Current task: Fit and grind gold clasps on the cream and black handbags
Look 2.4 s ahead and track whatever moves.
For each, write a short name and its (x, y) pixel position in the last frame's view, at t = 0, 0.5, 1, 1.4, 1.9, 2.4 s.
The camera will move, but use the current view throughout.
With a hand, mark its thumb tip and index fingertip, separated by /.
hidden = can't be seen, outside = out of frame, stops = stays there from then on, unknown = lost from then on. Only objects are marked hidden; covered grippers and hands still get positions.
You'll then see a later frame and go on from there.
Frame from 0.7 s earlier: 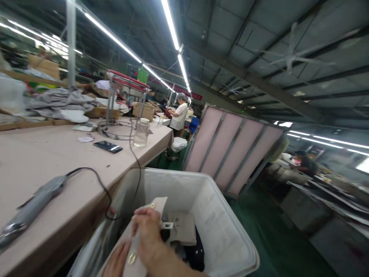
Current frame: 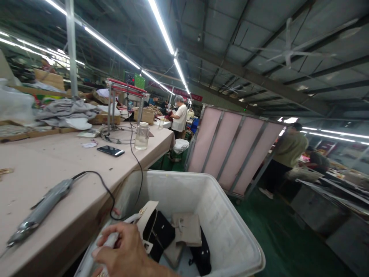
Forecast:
cream handbag with gold clasp: (127, 245) outside hidden hidden hidden hidden
right hand: (94, 257)/(103, 238) (90, 255)/(93, 215) unknown

